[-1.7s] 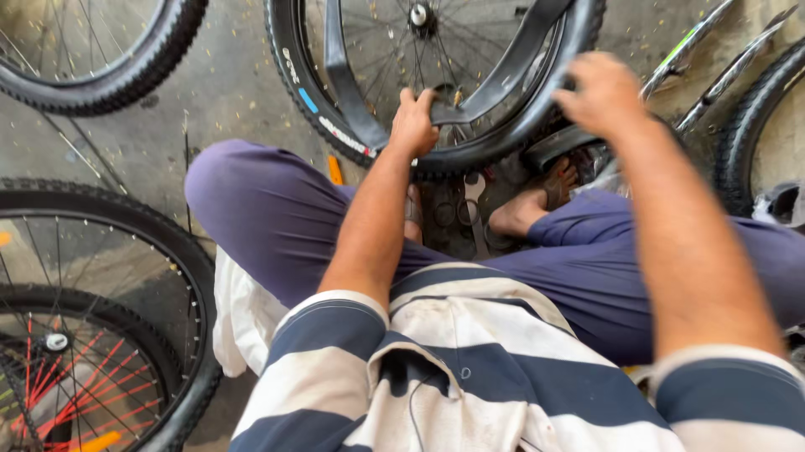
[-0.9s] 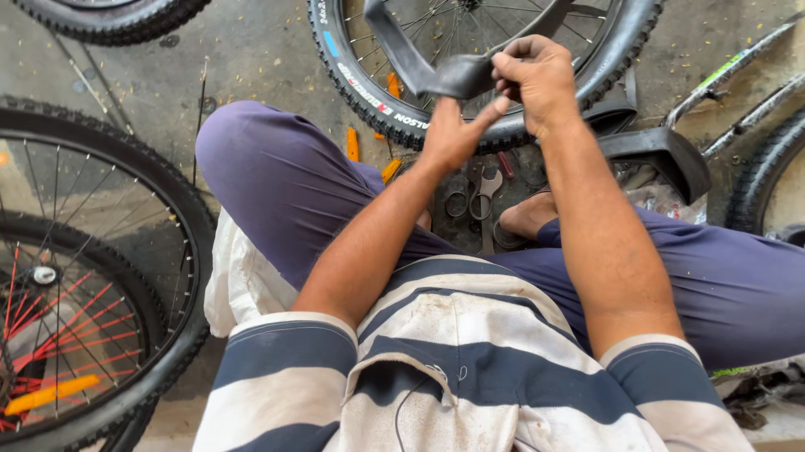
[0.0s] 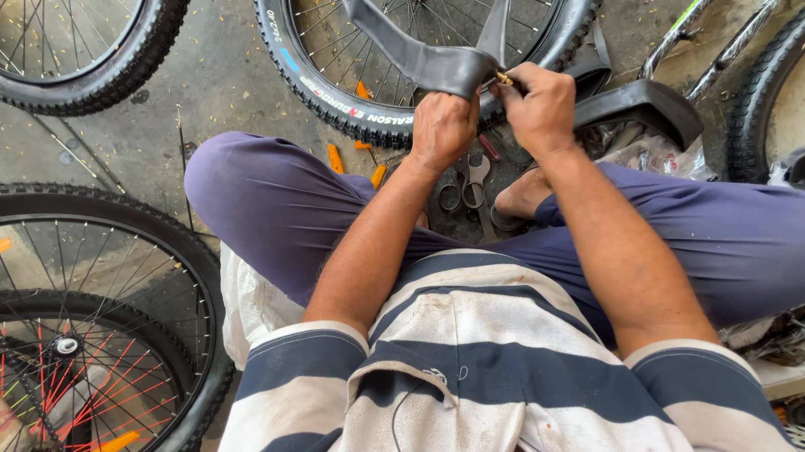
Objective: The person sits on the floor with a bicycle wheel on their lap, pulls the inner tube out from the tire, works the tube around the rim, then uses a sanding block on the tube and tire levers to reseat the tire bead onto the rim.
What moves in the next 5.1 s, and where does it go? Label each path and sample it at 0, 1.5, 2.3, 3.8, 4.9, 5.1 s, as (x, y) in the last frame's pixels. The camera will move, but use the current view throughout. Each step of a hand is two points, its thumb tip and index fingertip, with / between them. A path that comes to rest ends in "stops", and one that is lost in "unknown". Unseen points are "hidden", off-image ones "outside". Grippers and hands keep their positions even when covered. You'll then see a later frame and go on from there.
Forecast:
bicycle wheel with knobby black tire: (421, 25) (419, 41) (408, 56) (377, 82) (394, 11) outside
black inner tube with brass valve: (459, 69) (480, 73) (474, 74) (467, 82) (464, 15) (468, 21)
left hand: (477, 90)/(470, 99) (478, 109)/(483, 104) (475, 105)/(482, 100) (468, 112)/(470, 108) (454, 32)/(469, 47) (451, 34)/(463, 41)
right hand: (491, 80)/(502, 79) (515, 75)/(515, 81) (517, 76)/(510, 89) (502, 85)/(510, 84) (491, 143)/(493, 142) (493, 147)/(501, 144)

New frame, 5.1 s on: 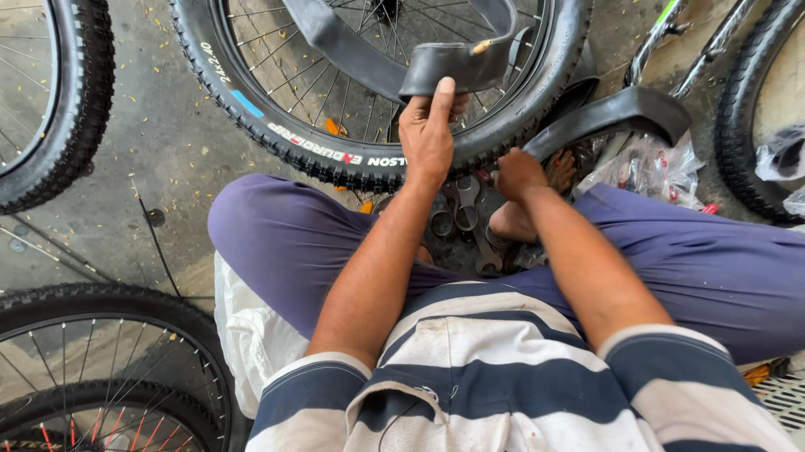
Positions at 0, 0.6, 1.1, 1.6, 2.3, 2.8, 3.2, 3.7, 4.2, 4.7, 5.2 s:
bicycle wheel with knobby black tire: (381, 38) (379, 11) (392, 16) (420, 112) (411, 123) (412, 118) (434, 115) (431, 125) (417, 120) (414, 129) (410, 127)
black inner tube with brass valve: (460, 65) (458, 73) (444, 89) (451, 137) (457, 131) (439, 119) (468, 141) (462, 176) (462, 168) (495, 146) (492, 150)
left hand: (444, 84)/(456, 84) (454, 116)/(439, 81) (412, 95)/(360, 65) (411, 128)/(383, 109) (467, 181)/(454, 157) (444, 177)/(441, 162) (441, 203)/(437, 160) (437, 196)/(440, 191) (443, 159)/(447, 155) (438, 175)/(435, 177) (438, 170)/(434, 174)
right hand: (490, 169)/(498, 163) (472, 49)/outside (500, 77)/(488, 48) (505, 110)/(481, 86) (505, 127)/(482, 82) (479, 120)/(474, 105) (491, 126)/(475, 135) (481, 172)/(481, 164) (471, 205)/(458, 187) (466, 209)/(464, 194) (460, 204)/(455, 189)

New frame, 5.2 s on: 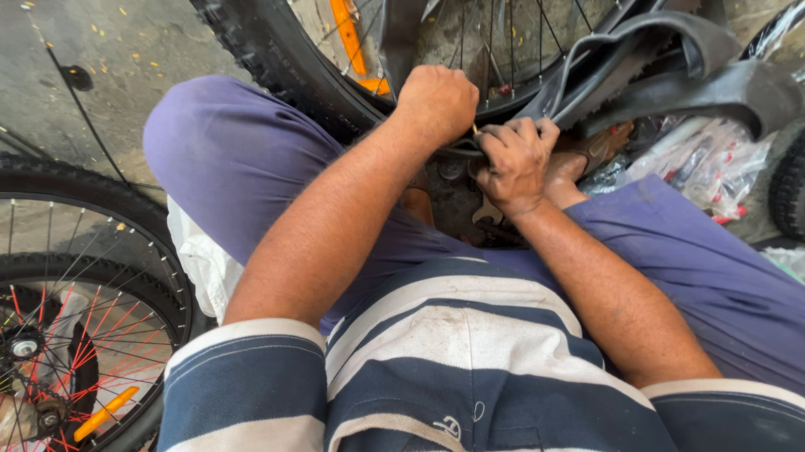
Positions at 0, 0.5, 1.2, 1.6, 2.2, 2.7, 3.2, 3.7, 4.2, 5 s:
bicycle wheel with knobby black tire: (447, 38) (449, 37) (454, 19) (446, 44) (453, 19) (449, 19) (432, 13) (430, 15) stops
black inner tube with brass valve: (543, 98) (546, 94) (567, 61) (544, 88) (546, 75) (546, 72) (584, 49) (583, 41) stops
left hand: (465, 102)/(458, 103) (464, 104)/(460, 102) (500, 103)/(453, 90) (481, 149)/(448, 99) (444, 97)/(436, 102) (454, 101)/(445, 105) (451, 99)/(442, 106) (453, 108)/(442, 107) (450, 104)/(441, 107) (447, 105)/(439, 108)
right hand: (480, 161)/(480, 141) (484, 151)/(486, 134) (482, 106)/(507, 86) (586, 127)/(599, 116) (539, 116)/(540, 113) (536, 142)/(527, 134) (478, 73)/(469, 60) (469, 79)/(467, 64) (466, 85)/(457, 66) (448, 57)/(457, 38)

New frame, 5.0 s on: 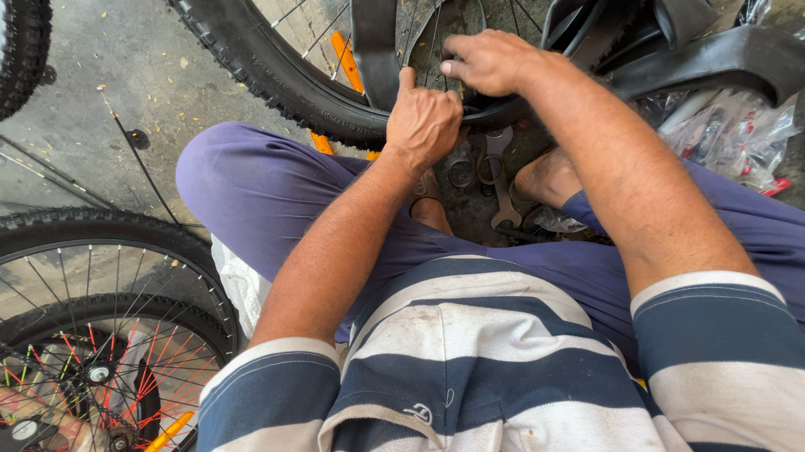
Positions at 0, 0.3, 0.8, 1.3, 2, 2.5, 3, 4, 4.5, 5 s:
black inner tube with brass valve: (563, 31) (562, 31) (561, 35) (561, 35) (561, 35) (563, 30) (565, 29) (565, 25) (560, 29) (528, 79)
right hand: (441, 67)/(448, 50) (444, 74)/(453, 61) (439, 73)/(440, 62) (436, 73)/(441, 64) (441, 71)/(453, 67) (441, 88)/(444, 62) (460, 91)/(454, 68) (442, 92)/(438, 57) (449, 84)/(458, 79) (501, 45)/(503, 37)

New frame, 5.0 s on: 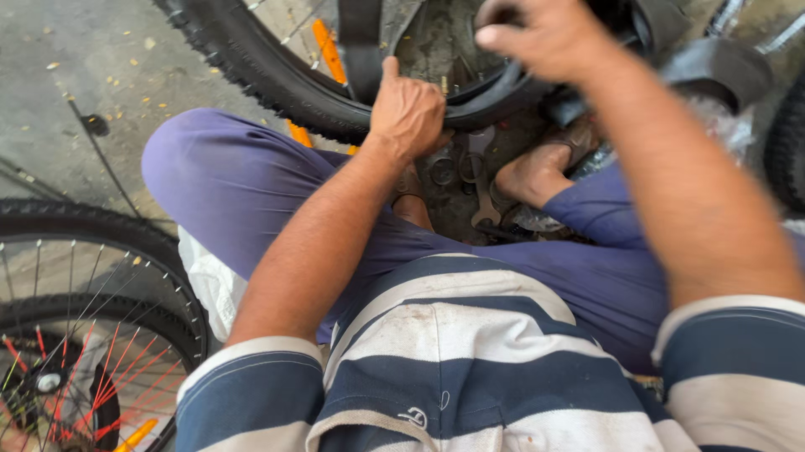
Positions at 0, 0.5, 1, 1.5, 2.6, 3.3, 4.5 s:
bicycle wheel with knobby black tire: (402, 31) (404, 29) (411, 32) (407, 32) (413, 29) (420, 4) (429, 1)
black inner tube with brass valve: (509, 78) (527, 63) (530, 42) (505, 83) (521, 24) (539, 20) outside
spare black inner tube: (717, 63) (717, 63) (717, 63) (717, 63) (720, 50) (744, 67) (744, 67)
left hand: (438, 114)/(422, 108) (451, 157)/(419, 113) (421, 149)/(420, 112) (433, 132)/(426, 111) (401, 99)/(401, 38) (432, 135)/(428, 55) (435, 138)/(438, 52)
right hand: (485, 42)/(486, 34) (530, 125)/(530, 123) (488, 121)/(484, 116) (515, 52)/(508, 52) (615, 66)/(615, 58) (518, 114)/(517, 107) (453, 55)/(450, 42)

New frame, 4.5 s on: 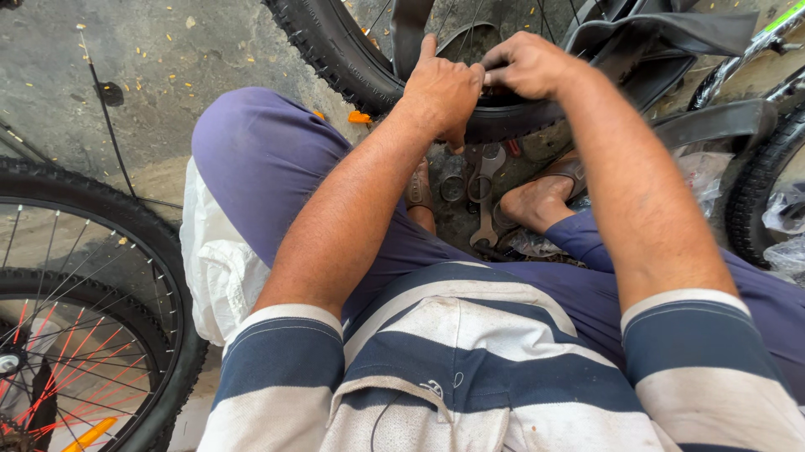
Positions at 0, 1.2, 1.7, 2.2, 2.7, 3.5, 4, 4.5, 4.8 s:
black inner tube with brass valve: (591, 40) (593, 47) (589, 51) (619, 76) (483, 81) (536, 73) (511, 93) (508, 81) (486, 76)
left hand: (452, 154)/(465, 78) (449, 156)/(462, 86) (447, 157)/(459, 89) (403, 79)/(397, 79) (405, 138)/(427, 78) (400, 118)/(408, 104) (368, 112)/(371, 79) (356, 96)/(355, 94) (400, 137)/(418, 101)
right hand: (478, 82)/(476, 70) (474, 89)/(467, 77) (468, 95)/(464, 84) (492, 89)/(507, 42) (503, 114)/(507, 90) (468, 139)/(455, 105) (553, 41)/(584, 40) (703, 8)/(732, 10) (548, 59)/(546, 30)

